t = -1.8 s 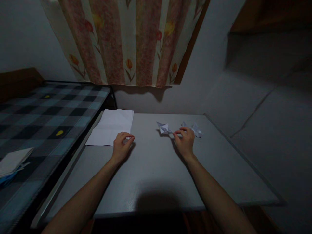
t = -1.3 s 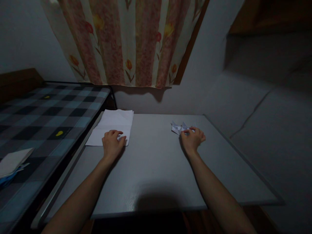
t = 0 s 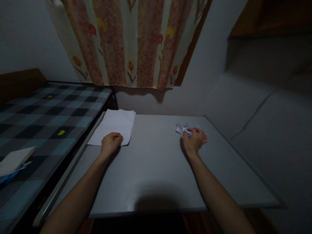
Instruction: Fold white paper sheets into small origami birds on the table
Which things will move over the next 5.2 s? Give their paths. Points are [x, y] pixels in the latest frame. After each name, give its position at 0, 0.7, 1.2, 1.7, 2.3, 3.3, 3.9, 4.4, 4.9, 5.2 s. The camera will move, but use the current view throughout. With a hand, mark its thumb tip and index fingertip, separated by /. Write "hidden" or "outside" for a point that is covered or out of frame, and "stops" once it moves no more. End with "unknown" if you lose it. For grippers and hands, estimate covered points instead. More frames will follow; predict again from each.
white paper sheet: [114, 127] [115, 125] [116, 125] [120, 128] [147, 145] [154, 150] [156, 150] [157, 146] [154, 139] [152, 139]
left hand: [122, 136]/[122, 137] [125, 140]/[126, 140] [124, 137]/[122, 139] [134, 142]/[137, 140] [146, 154]/[143, 138] [148, 167]/[145, 145] [130, 156]/[141, 145] [136, 148]/[141, 140] [141, 144]/[137, 131] [152, 160]/[153, 143]
right hand: [187, 132]/[187, 130] [186, 132]/[186, 131] [185, 132]/[185, 131] [180, 132]/[180, 131] [152, 152]/[155, 134] [160, 159]/[159, 141] [177, 153]/[171, 145] [175, 147]/[171, 147] [170, 145]/[173, 138] [153, 153]/[153, 131]

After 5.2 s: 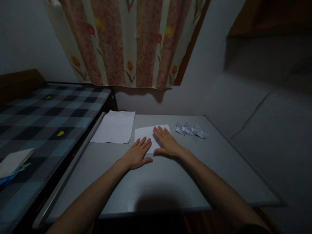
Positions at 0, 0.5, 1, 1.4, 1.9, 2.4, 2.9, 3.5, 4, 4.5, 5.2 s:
white paper sheet: [152, 139] [152, 141] [153, 141] [154, 141] [150, 145] [152, 144] [152, 139] [149, 141] [150, 141] [151, 139] [152, 139]
left hand: [152, 161]/[153, 143] [150, 164]/[150, 145] [150, 164]/[148, 145] [150, 171]/[151, 148] [145, 172]/[148, 146] [138, 151]/[144, 147] [142, 145]/[138, 146] [143, 150]/[147, 146] [143, 150]/[146, 142] [143, 151]/[146, 142] [145, 151]/[147, 148]
right hand: [153, 153]/[153, 131] [154, 152]/[152, 136] [166, 152]/[165, 139] [153, 169]/[163, 150] [158, 168]/[152, 144] [166, 173]/[156, 145] [162, 142]/[162, 138] [144, 154]/[143, 136] [155, 145]/[155, 134] [159, 137]/[161, 125] [172, 140]/[165, 141]

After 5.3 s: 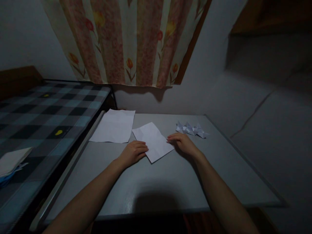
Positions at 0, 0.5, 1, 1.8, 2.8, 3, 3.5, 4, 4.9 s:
white paper sheet: [153, 141] [152, 140] [149, 137] [149, 136] [149, 139] [150, 141] [150, 143] stops
left hand: [147, 154]/[149, 151] [149, 154]/[149, 152] [146, 151]/[149, 147] [154, 163]/[153, 149] [135, 154]/[146, 148] [137, 147]/[141, 138] [146, 149]/[146, 147] [151, 156]/[149, 143] [154, 158]/[152, 148]
right hand: [174, 141]/[166, 142] [161, 167]/[155, 151] [160, 144]/[161, 146] [154, 153]/[152, 144] [155, 150]/[155, 139] [154, 153]/[154, 141] [155, 151]/[154, 145] [156, 146]/[157, 137] [161, 141]/[157, 133]

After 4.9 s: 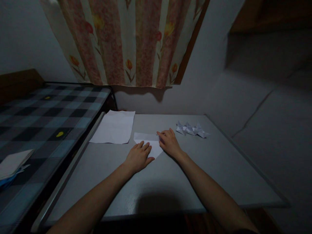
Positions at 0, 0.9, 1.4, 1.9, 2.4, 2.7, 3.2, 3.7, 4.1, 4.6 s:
white paper sheet: [151, 144] [152, 145] [153, 144] [153, 144] [163, 125] [153, 141] stops
left hand: [153, 159]/[152, 148] [153, 158]/[151, 143] [153, 158]/[145, 142] [152, 157]/[146, 142] [152, 153]/[149, 136] [148, 151]/[150, 138] [147, 151]/[148, 147] [144, 147]/[146, 140] [147, 148]/[151, 144] [142, 151]/[146, 150]
right hand: [160, 141]/[157, 133] [159, 154]/[149, 144] [162, 149]/[160, 144] [167, 141]/[167, 130] [175, 132]/[174, 131] [166, 147]/[161, 148] [163, 156]/[160, 147] [160, 145]/[158, 141] [157, 148]/[152, 144] [165, 151]/[162, 152]

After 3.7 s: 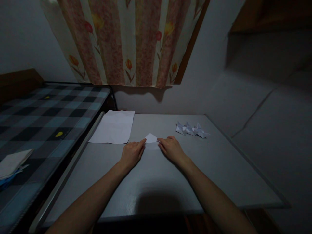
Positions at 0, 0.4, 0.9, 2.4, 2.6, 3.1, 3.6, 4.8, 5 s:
white paper sheet: [151, 142] [151, 141] [151, 142] [152, 141] [152, 142] [153, 143] [148, 147] stops
left hand: [143, 147]/[145, 140] [146, 148]/[150, 144] [141, 151]/[145, 151] [151, 153]/[153, 140] [150, 152]/[152, 141] [148, 149]/[147, 151] [136, 144]/[139, 138] [139, 154]/[145, 153] [138, 154]/[144, 155]
right hand: [159, 145]/[157, 141] [156, 148]/[151, 144] [164, 151]/[161, 153] [151, 145]/[153, 142] [149, 147]/[154, 143] [154, 144]/[155, 139] [159, 144]/[154, 141] [154, 158]/[149, 158] [154, 161]/[145, 159]

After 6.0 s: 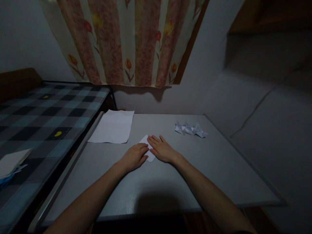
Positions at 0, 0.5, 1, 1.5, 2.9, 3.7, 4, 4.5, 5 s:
left hand: [147, 156]/[150, 151] [153, 163]/[151, 141] [153, 164]/[148, 141] [148, 163]/[149, 146] [142, 149]/[148, 146] [139, 151]/[145, 148] [142, 150]/[146, 148] [142, 150]/[145, 145] [139, 145]/[141, 144]
right hand: [151, 150]/[146, 140] [148, 158]/[146, 140] [148, 159]/[149, 141] [156, 155]/[148, 147] [156, 146]/[152, 140] [157, 148]/[154, 143] [156, 148]/[155, 144] [157, 148]/[156, 144] [159, 142]/[156, 143]

